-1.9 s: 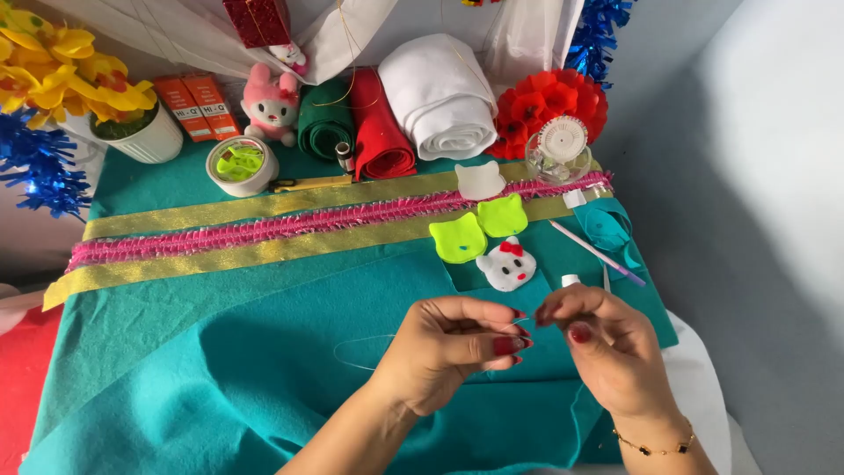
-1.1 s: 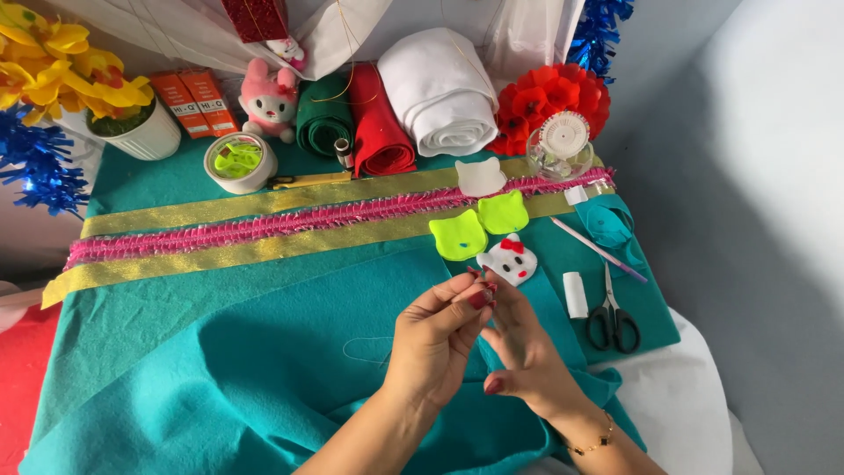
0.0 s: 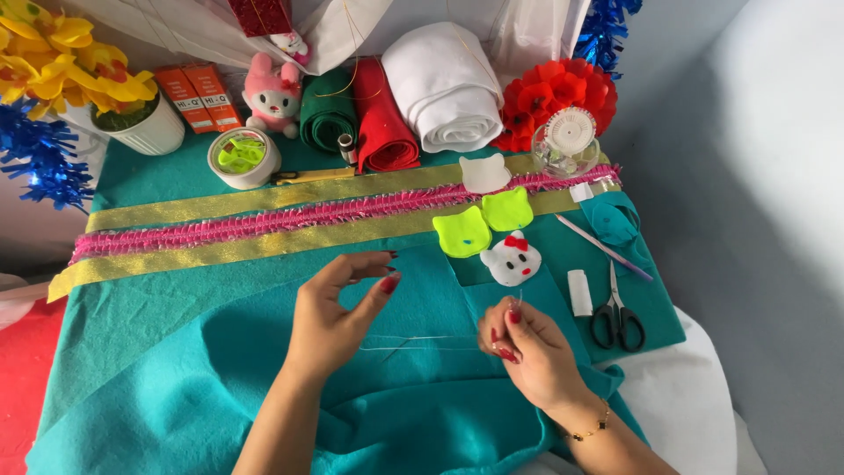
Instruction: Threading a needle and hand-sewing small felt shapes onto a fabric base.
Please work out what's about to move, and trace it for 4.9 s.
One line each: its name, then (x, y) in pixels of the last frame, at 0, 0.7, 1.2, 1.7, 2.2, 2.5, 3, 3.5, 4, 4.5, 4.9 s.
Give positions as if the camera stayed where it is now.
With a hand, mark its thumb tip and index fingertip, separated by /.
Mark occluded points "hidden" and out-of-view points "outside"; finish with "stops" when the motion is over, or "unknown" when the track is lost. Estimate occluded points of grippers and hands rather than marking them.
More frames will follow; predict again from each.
sewing needle with white thread: (442, 340) (536, 316) (505, 322) (537, 314) (565, 319) (577, 322) (508, 315) (427, 323) (424, 326) (413, 327) (409, 327)
left hand: (394, 282)/(392, 260) (480, 352)/(485, 372) (425, 351)/(411, 352) (539, 361)/(528, 283) (531, 327)/(522, 359) (524, 344)/(518, 374) (408, 321)/(395, 341) (341, 330)/(321, 326) (325, 310)/(306, 285) (287, 314)/(287, 303) (273, 342)/(272, 327)
right hand: (510, 310)/(502, 345) (702, 241)/(681, 291) (640, 247)/(636, 292) (623, 262)/(620, 312) (669, 254)/(663, 302) (705, 255)/(699, 300) (709, 270)/(693, 293) outside/(678, 465) (536, 345)/(540, 346) (520, 333)/(519, 334) (532, 333)/(535, 333)

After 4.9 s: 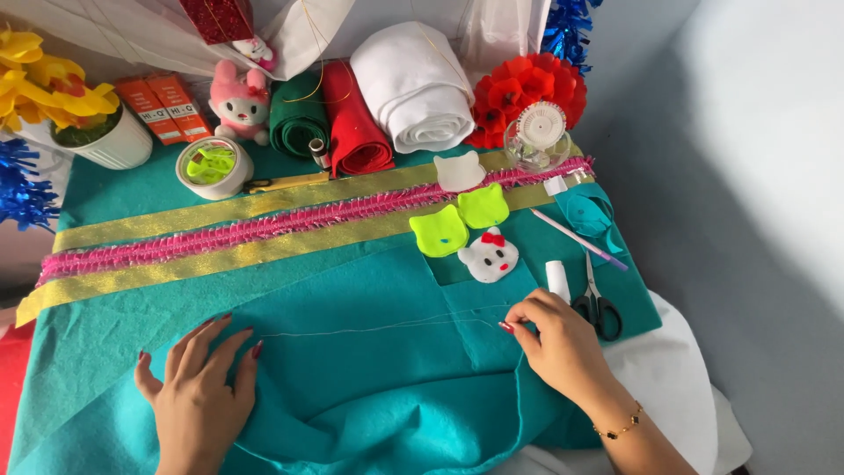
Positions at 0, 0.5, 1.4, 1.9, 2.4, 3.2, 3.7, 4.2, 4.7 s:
left hand: (251, 352)/(249, 337) (243, 350)/(244, 346) (284, 339)/(271, 332) (283, 338)/(277, 337) (271, 349)/(266, 354) (268, 361)/(259, 364) stops
right hand: (511, 326)/(514, 326) (504, 325)/(503, 327) (519, 323)/(522, 323) (532, 319)/(533, 320) (527, 328)/(531, 326) (517, 312)/(513, 298) (539, 308)/(536, 312) (519, 330)/(522, 330) (534, 317)/(536, 315)

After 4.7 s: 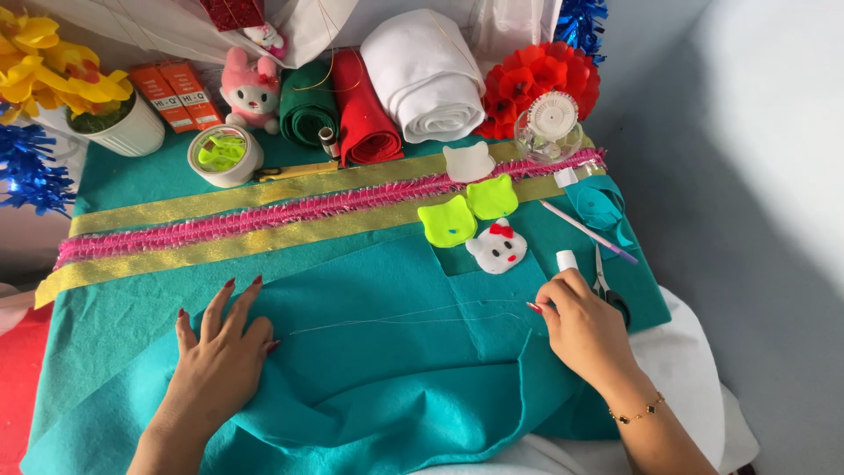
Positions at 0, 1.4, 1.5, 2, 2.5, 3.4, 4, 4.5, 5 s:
white thread spool: (567, 261) (567, 261) (567, 261) (567, 261) (567, 261) (567, 261) (567, 261) (591, 268) (589, 262)
left hand: (272, 345)/(262, 349) (270, 343)/(262, 347) (271, 344)/(263, 347) (273, 344)/(263, 350) (272, 345)/(263, 348) (272, 345)/(263, 349) (269, 344)/(259, 349) (264, 348)/(257, 331) (458, 315)/(454, 293)
right hand: (541, 309)/(543, 306) (530, 296)/(531, 279) (534, 293)/(535, 279) (504, 308)/(498, 293) (499, 303)/(491, 293) (518, 290)/(512, 272) (524, 294)/(516, 278) (556, 295)/(557, 279) (548, 294)/(571, 306)

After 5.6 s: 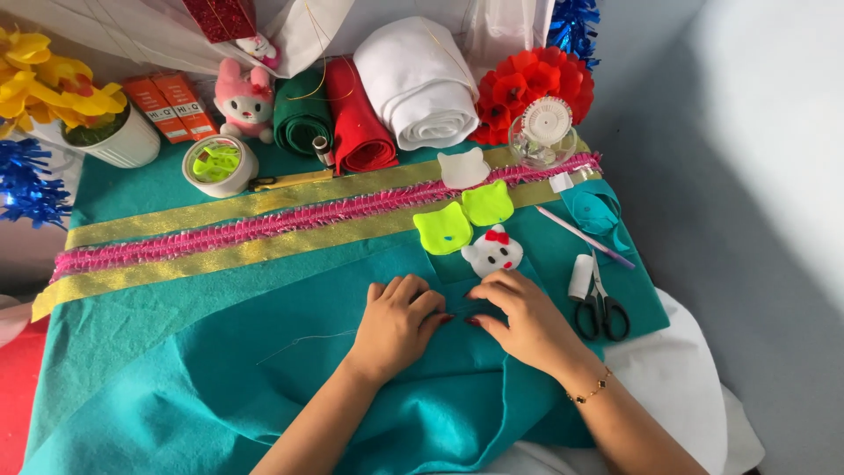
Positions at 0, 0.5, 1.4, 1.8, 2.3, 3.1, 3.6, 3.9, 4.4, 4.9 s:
sewing needle with white thread: (336, 335) (341, 333) (449, 323) (403, 345) (397, 318) (419, 335) (388, 315) (385, 303) (382, 305) (371, 300)
left hand: (445, 312)/(441, 303) (440, 306)/(438, 308) (414, 312)/(388, 337) (322, 315)/(331, 354) (288, 260)/(302, 301) (364, 270)/(334, 244) (449, 382)/(470, 407) (437, 356)/(452, 345) (437, 353)/(458, 351) (412, 342)/(435, 345)
right hand: (475, 319)/(469, 299) (460, 314)/(457, 302) (513, 332)/(507, 333) (491, 364)/(495, 365) (494, 365)/(496, 371) (515, 378)/(520, 379) (472, 374)/(473, 397) (470, 371)/(467, 380) (462, 370)/(470, 379) (740, 301)/(756, 266)

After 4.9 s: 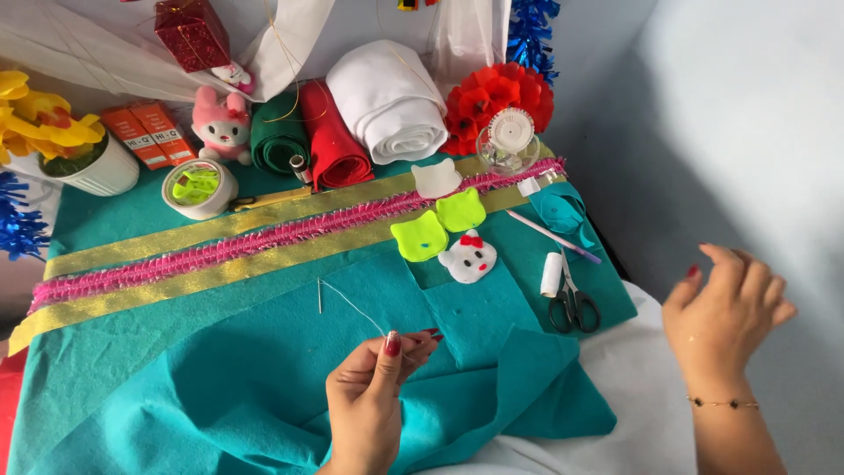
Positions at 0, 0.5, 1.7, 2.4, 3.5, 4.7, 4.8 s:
sewing needle with white thread: (351, 305) (352, 303) (349, 305) (346, 304) (385, 330) (395, 353) (394, 353)
left hand: (392, 342)/(414, 344) (395, 338)/(419, 342) (402, 344)/(425, 344) (383, 331)/(405, 337) (437, 394)/(438, 391) (446, 413)/(456, 409) (444, 415)/(458, 413)
right hand: (699, 285)/(709, 251) (675, 423)/(679, 432) (429, 354)/(429, 354) (442, 354)/(443, 361) (475, 389)/(460, 393) (478, 399)/(474, 400) (478, 398)/(475, 401)

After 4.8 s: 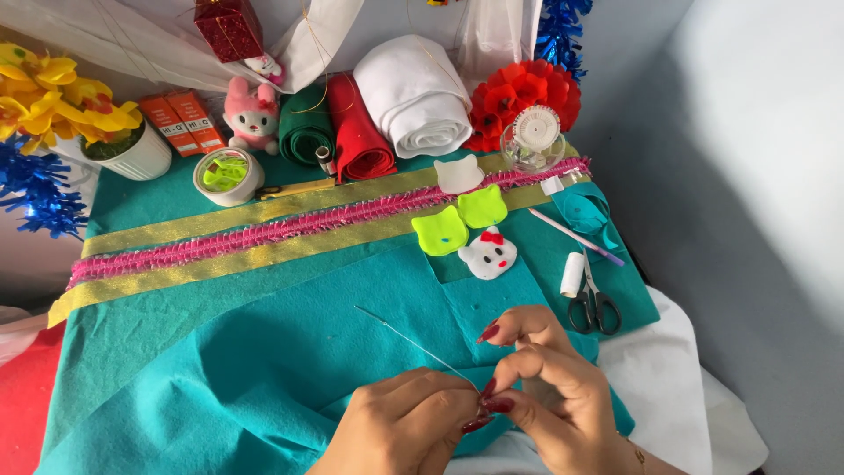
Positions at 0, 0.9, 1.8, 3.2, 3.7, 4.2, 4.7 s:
sewing needle with white thread: (415, 343) (417, 357) (419, 360) (429, 369) (433, 370) (435, 374) (427, 373)
left hand: (463, 407)/(477, 406) (471, 417)/(477, 410) (473, 407)/(472, 407) (478, 435)/(484, 426) (485, 445)/(486, 427) (486, 445)/(491, 427) (474, 460)/(478, 455)
right hand: (498, 392)/(494, 395) (566, 441)/(490, 421) (493, 409)/(494, 405) (508, 434)/(510, 405) (526, 435)/(509, 425) (525, 446)/(522, 390) (511, 423)/(481, 385)

